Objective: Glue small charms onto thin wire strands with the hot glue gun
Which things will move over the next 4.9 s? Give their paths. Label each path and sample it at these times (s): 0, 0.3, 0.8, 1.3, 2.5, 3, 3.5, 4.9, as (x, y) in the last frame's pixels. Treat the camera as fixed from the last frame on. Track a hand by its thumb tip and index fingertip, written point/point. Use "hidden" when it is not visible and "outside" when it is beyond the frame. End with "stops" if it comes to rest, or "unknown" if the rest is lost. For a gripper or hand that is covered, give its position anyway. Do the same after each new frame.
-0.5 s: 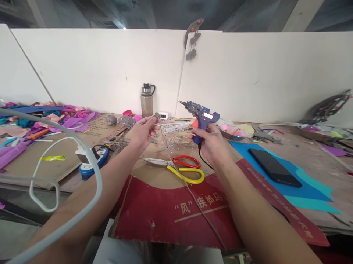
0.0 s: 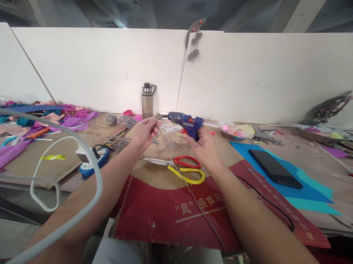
blue hot glue gun: (188, 123) (185, 124) (185, 125) (184, 126) (195, 136) (203, 143) (203, 143) hidden
small gray charm on a thin strand: (159, 117) (160, 118) (161, 118) (162, 118) (164, 122) (173, 126) (174, 127) (174, 133)
left hand: (158, 118)/(157, 122) (161, 117)/(158, 122) (163, 118)/(160, 123) (163, 118)/(160, 123) (165, 123)/(161, 125) (172, 128)/(171, 128) (174, 128)/(172, 128) (174, 134)/(172, 135)
right hand: (185, 135)/(184, 126) (183, 135)/(182, 129) (183, 135)/(183, 128) (182, 135)/(182, 128) (190, 139)/(196, 143) (172, 130)/(179, 129) unknown

